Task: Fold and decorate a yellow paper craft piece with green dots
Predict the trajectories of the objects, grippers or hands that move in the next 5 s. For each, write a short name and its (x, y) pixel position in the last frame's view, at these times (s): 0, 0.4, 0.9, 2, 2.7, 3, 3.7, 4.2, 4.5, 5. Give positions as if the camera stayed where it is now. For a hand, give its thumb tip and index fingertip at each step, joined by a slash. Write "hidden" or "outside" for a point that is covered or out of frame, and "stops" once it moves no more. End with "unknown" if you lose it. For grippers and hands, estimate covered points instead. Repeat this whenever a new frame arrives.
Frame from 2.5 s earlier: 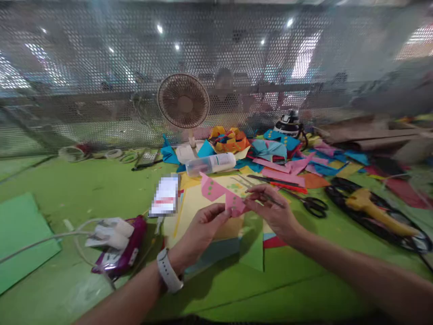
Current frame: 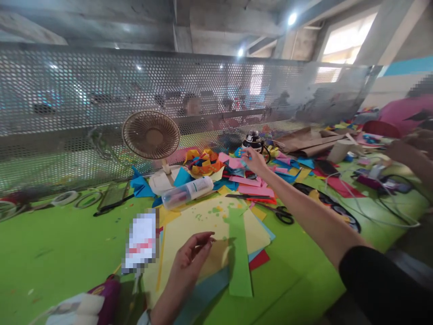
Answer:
thin metal tweezers: hidden (250, 200) (253, 206) (256, 207) hidden hidden hidden hidden hidden hidden
light green paper strip: (239, 251) (239, 251) (239, 251) (251, 224) (266, 220) (267, 223) (281, 226) stops
pale yellow paper sheet: (212, 232) (212, 232) (212, 232) (212, 232) (212, 232) (212, 232) (213, 238) (211, 225) (213, 214) (211, 209)
left hand: (212, 244)/(213, 236) (221, 261)/(222, 240) (233, 288)/(223, 245) unknown
right hand: (244, 157)/(241, 152) (258, 212)/(249, 211) (265, 233)/(253, 214) (260, 248)/(243, 230) (266, 233)/(252, 215) (264, 226)/(252, 213) (259, 251)/(246, 242) (253, 220)/(245, 220) (247, 198)/(243, 198) (242, 179)/(241, 169)

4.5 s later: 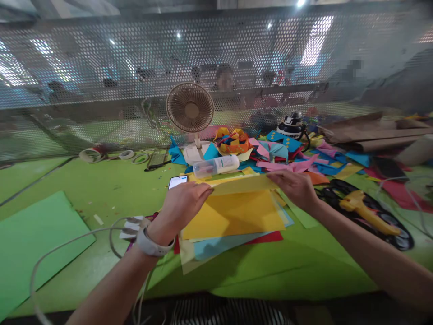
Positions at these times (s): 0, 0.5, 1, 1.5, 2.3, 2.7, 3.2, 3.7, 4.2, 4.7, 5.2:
pale yellow paper sheet: (235, 184) (234, 179) (232, 174) (247, 212) (232, 222) (244, 239) (240, 222) (236, 220) stops
left hand: (213, 192)/(212, 191) (205, 177)/(202, 179) unknown
right hand: (271, 177)/(266, 177) (271, 157)/(271, 148) (271, 168)/(267, 162) (298, 223)/(289, 216) (281, 246)/(264, 244) (289, 239)/(274, 227) (281, 227)/(275, 229) (257, 259)/(242, 225) (256, 253)/(241, 222) stops

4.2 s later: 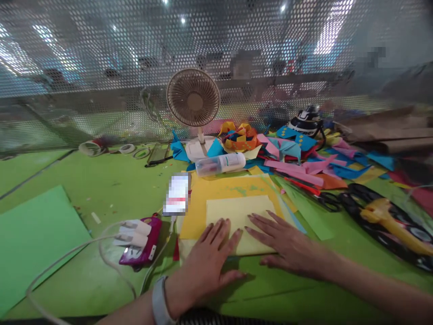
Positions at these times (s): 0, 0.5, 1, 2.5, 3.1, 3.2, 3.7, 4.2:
left hand: (244, 278)/(243, 233) (218, 210)/(211, 204) (216, 206)/(215, 202) (239, 256)/(245, 220) (239, 258)/(244, 219) (241, 258)/(244, 220) (244, 265)/(246, 223) (231, 237)/(224, 205)
right hand: (263, 265)/(247, 230) (261, 263)/(244, 228) (261, 262)/(244, 227) (261, 203)/(268, 199) (261, 198)/(268, 197) (262, 197)/(268, 198) (257, 228)/(247, 203) unknown

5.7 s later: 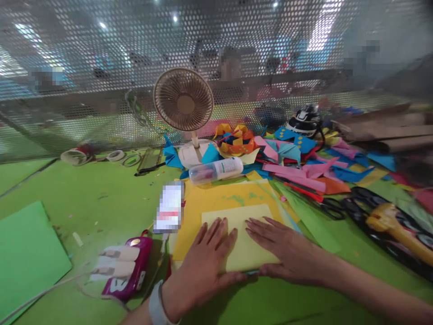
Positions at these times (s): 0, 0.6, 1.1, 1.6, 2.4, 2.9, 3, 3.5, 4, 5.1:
left hand: (241, 280)/(238, 232) (237, 273)/(238, 229) (240, 290)/(241, 234) unknown
right hand: (262, 276)/(246, 232) (262, 273)/(247, 229) (264, 286)/(247, 231) (267, 285)/(248, 234) (267, 282)/(248, 233) unknown

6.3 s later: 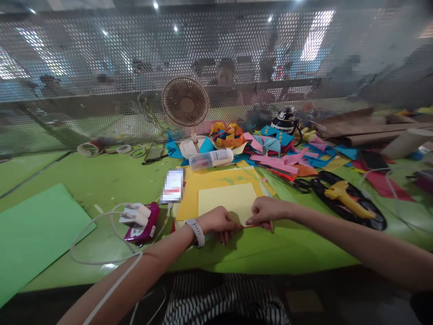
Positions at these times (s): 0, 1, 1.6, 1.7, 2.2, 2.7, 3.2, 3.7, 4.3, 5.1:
red and black utility knife: (282, 174) (282, 174) (282, 174) (285, 172) (280, 165) (269, 186) (272, 193) (278, 208) (280, 211) (272, 214)
left hand: (249, 230)/(231, 239) (230, 223)/(230, 215) (234, 226)/(236, 200) unknown
right hand: (245, 225)/(262, 227) (249, 220)/(262, 223) (300, 176)/(297, 175) (291, 175)/(286, 169) (286, 169)/(285, 164) (271, 186)/(278, 190) (270, 196)/(279, 196) (279, 214)/(280, 208) (284, 217)/(280, 208) (278, 219)/(273, 209)

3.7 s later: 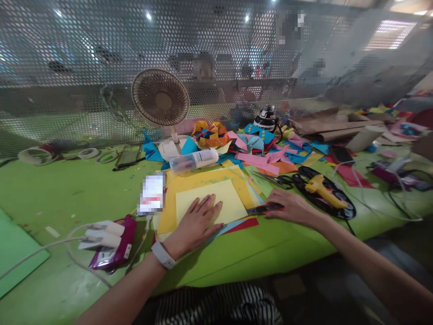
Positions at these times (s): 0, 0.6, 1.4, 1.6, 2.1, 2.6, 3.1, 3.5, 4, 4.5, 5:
red and black utility knife: (266, 209) (268, 212) (259, 216) (259, 218) (255, 219) (250, 222) (248, 225) (242, 225) (240, 228) (234, 229) (227, 233)
right hand: (267, 215)/(267, 208) (272, 217)/(268, 208) (266, 220)/(261, 210) (266, 221)/(262, 210) (260, 223)/(258, 213) (255, 227)/(253, 217) (256, 228)/(253, 219) (246, 228)/(248, 220) (250, 232)/(251, 223) (243, 234)/(244, 225) (236, 237)/(238, 228)

